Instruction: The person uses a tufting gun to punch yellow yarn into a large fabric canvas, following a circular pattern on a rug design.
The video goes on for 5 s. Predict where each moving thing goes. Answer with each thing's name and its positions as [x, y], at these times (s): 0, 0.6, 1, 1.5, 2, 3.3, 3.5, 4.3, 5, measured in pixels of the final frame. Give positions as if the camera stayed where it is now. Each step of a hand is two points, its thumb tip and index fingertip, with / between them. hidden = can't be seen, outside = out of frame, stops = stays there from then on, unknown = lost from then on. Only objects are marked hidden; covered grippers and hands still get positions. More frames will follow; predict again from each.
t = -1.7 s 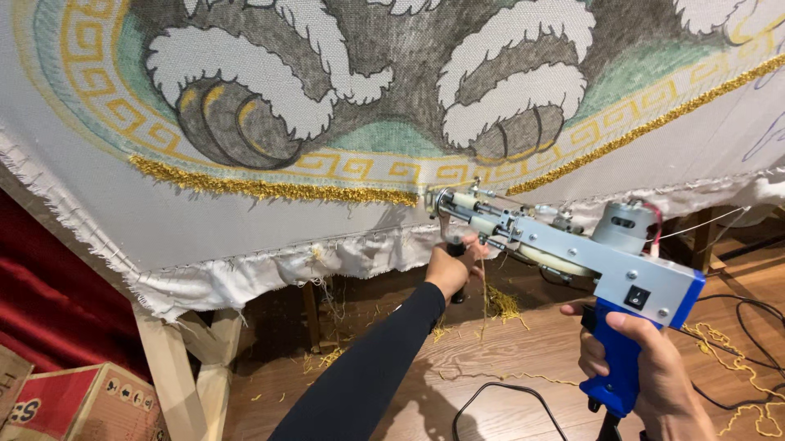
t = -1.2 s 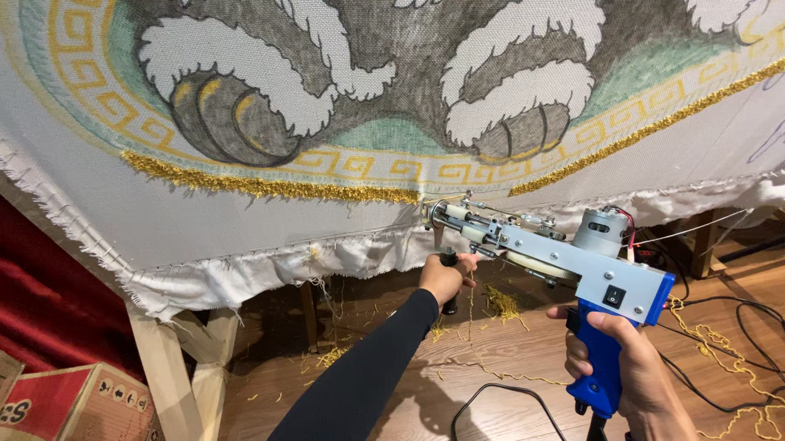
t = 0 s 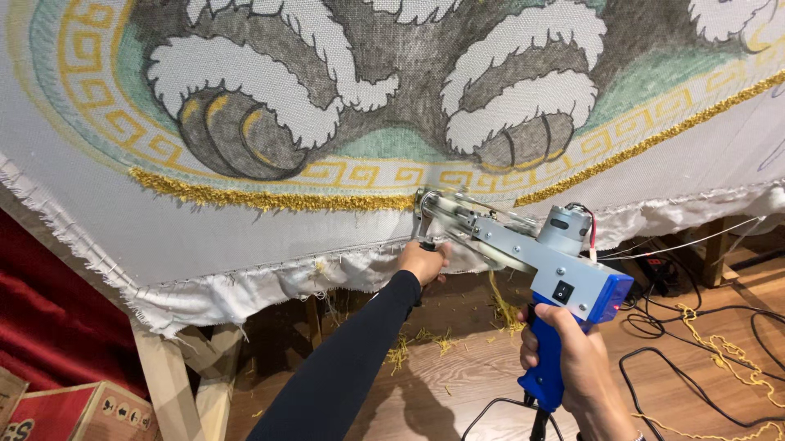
blue and silver tufting gun: [546, 261] [606, 272] [622, 275] [591, 273] [571, 271] [580, 272] [577, 272] [538, 272] [586, 277]
left hand: [445, 250]/[437, 255] [494, 259]/[497, 254] [504, 260]/[498, 265] [487, 271]/[484, 273] [477, 264]/[477, 263] [479, 265]/[475, 263] [479, 264]/[474, 263] [435, 255]/[428, 268] [476, 256]/[473, 260]
right hand: [544, 309]/[528, 318] [625, 339]/[576, 329] [647, 339]/[592, 329] [611, 331]/[565, 329] [585, 324]/[551, 322] [593, 327]/[554, 324] [593, 327]/[553, 323] [536, 318]/[515, 327] [595, 336]/[555, 326]

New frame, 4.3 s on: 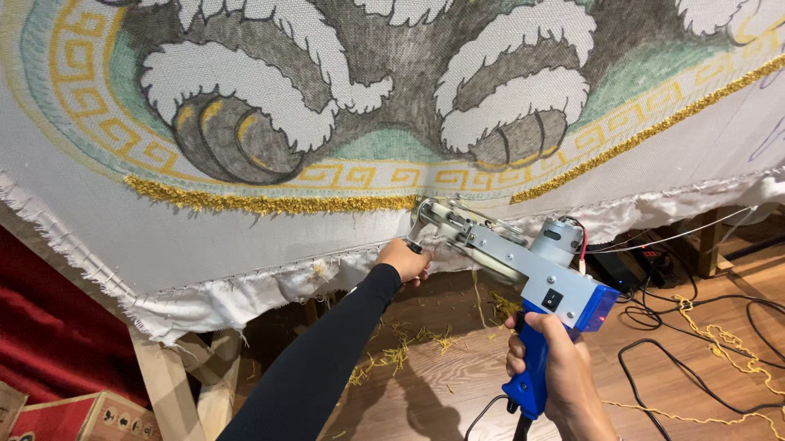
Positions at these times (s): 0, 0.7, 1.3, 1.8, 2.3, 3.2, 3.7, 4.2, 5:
blue and silver tufting gun: [535, 269] [582, 274] [606, 278] [583, 277] [585, 276] [562, 270] [527, 279] [538, 273] [623, 281]
left hand: [432, 257]/[426, 270] [473, 256]/[470, 260] [493, 265]/[491, 263] [480, 276]/[478, 281] [481, 273]/[476, 282] [467, 264]/[462, 267] [426, 257]/[414, 272] [431, 251]/[424, 266] [505, 264]/[505, 270]
right hand: [533, 316]/[514, 326] [593, 332]/[553, 324] [630, 344]/[577, 330] [603, 337]/[556, 329] [608, 336]/[562, 329] [572, 325]/[538, 320] [521, 328]/[503, 332] [536, 326]/[513, 328] [654, 352]/[590, 333]

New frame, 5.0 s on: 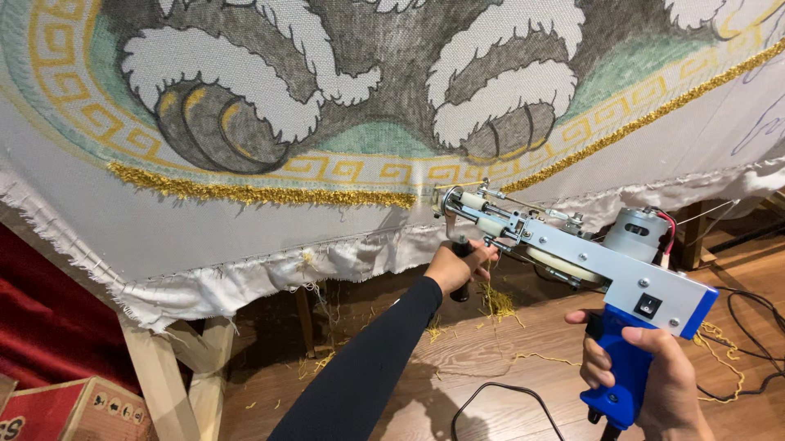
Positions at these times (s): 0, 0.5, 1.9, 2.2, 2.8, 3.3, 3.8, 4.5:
blue and silver tufting gun: [606, 267] [574, 266] [520, 259] [534, 262] [585, 272] [596, 277] [576, 274] [564, 266]
left hand: [492, 251]/[493, 258] [472, 261]/[475, 264] [418, 243]/[420, 255] [436, 242]/[434, 250] [472, 244]/[473, 245] [478, 251]/[485, 254] [471, 269]/[475, 271] [469, 267]/[463, 268]
right hand: [633, 334]/[573, 317] [595, 325]/[548, 317] [516, 309]/[496, 313] [533, 313]/[506, 310] [604, 344]/[555, 326] [614, 345]/[565, 329] [598, 338]/[552, 327] [581, 324]/[538, 317]

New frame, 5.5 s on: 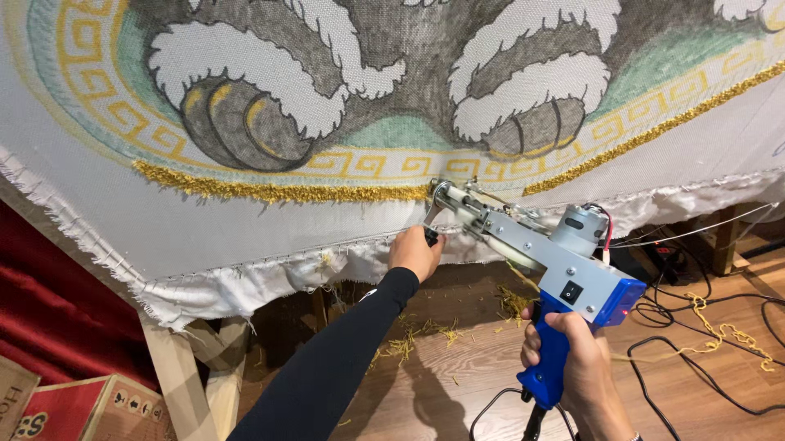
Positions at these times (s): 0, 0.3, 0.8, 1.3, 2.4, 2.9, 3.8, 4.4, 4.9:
blue and silver tufting gun: [552, 260] [578, 266] [648, 280] [618, 277] [562, 263] [560, 257] [644, 273] [633, 277] [615, 271]
left hand: [442, 239]/[431, 244] [470, 248]/[455, 255] [506, 251]/[509, 243] [504, 266]/[507, 272] [475, 248]/[468, 259] [462, 241]/[457, 261] [525, 253]/[501, 228] [513, 259]/[514, 267] [500, 270]/[503, 274]
right hand: [552, 318]/[531, 315] [585, 331]/[549, 311] [679, 362]/[607, 329] [649, 347]/[589, 329] [573, 324]/[544, 309] [570, 316]/[545, 312] [679, 353]/[617, 325] [672, 354]/[601, 328] [647, 341]/[585, 323]

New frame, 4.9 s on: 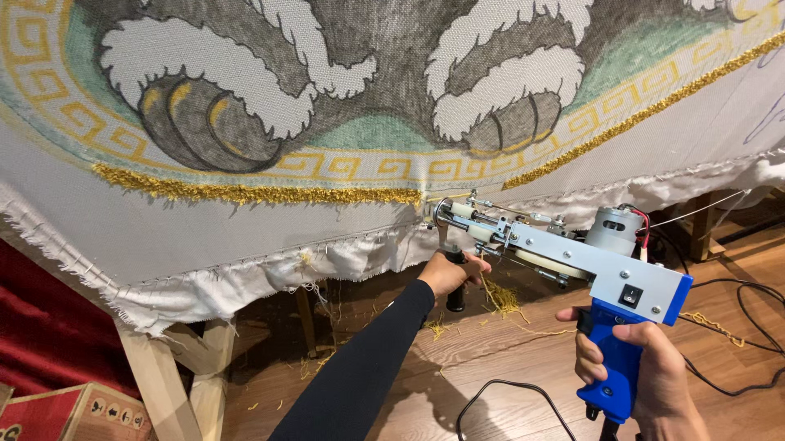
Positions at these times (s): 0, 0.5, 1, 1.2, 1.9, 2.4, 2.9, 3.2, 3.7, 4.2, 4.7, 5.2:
blue and silver tufting gun: [591, 262] [564, 250] [544, 254] [546, 251] [608, 265] [607, 265] [592, 262] [579, 257] [544, 258] [545, 256] [568, 257] [629, 259]
left hand: [482, 265]/[485, 269] [472, 247]/[469, 254] [453, 237]/[441, 260] [454, 233]/[443, 256] [498, 251]/[495, 249] [493, 254]/[496, 261] [486, 259]/[489, 266] [481, 256]/[480, 263] [454, 247]/[454, 249] [450, 237]/[438, 249] [467, 246]/[457, 255] [495, 244]/[498, 237]
right hand: [622, 330]/[564, 315] [585, 312]/[540, 299] [550, 312]/[528, 307] [552, 308]/[528, 306] [644, 344]/[586, 314] [641, 341]/[579, 317] [621, 333]/[565, 314] [603, 324]/[551, 307] [553, 322]/[527, 309] [552, 319]/[528, 311] [584, 326]/[541, 301] [668, 336]/[597, 310]

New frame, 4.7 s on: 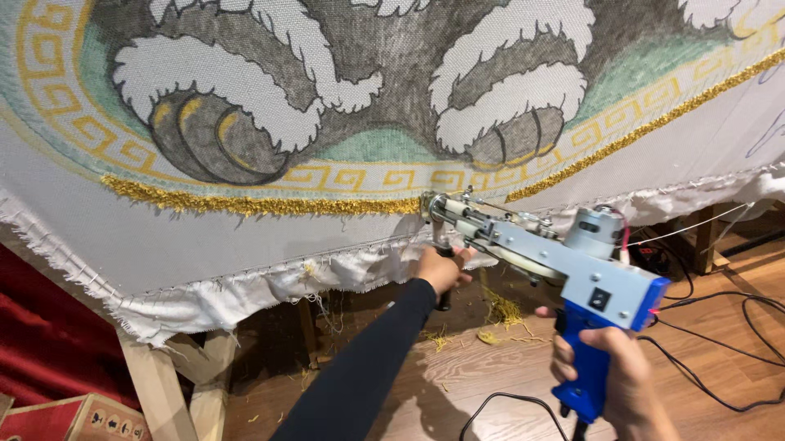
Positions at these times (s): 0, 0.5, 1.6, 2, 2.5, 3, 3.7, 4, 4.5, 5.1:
blue and silver tufting gun: [570, 266] [632, 268] [411, 295] [410, 295] [411, 297] [419, 302] [562, 264] [595, 282] [600, 291] [581, 286]
left hand: [469, 253]/[459, 262] [498, 252]/[500, 245] [312, 285]/[304, 275] [312, 274]/[308, 273] [310, 277]/[301, 271] [314, 284]/[313, 282] [433, 252]/[435, 256] [457, 248]/[462, 255] [473, 271]/[472, 272] [470, 274]/[466, 279]
right hand: [587, 335]/[543, 310] [672, 346]/[600, 319] [423, 213]/[418, 219] [416, 235]/[411, 244] [415, 230]/[411, 238] [418, 215]/[417, 214] [657, 297]/[557, 295] [674, 318]/[584, 323] [609, 333]/[590, 338] [584, 324]/[573, 332]

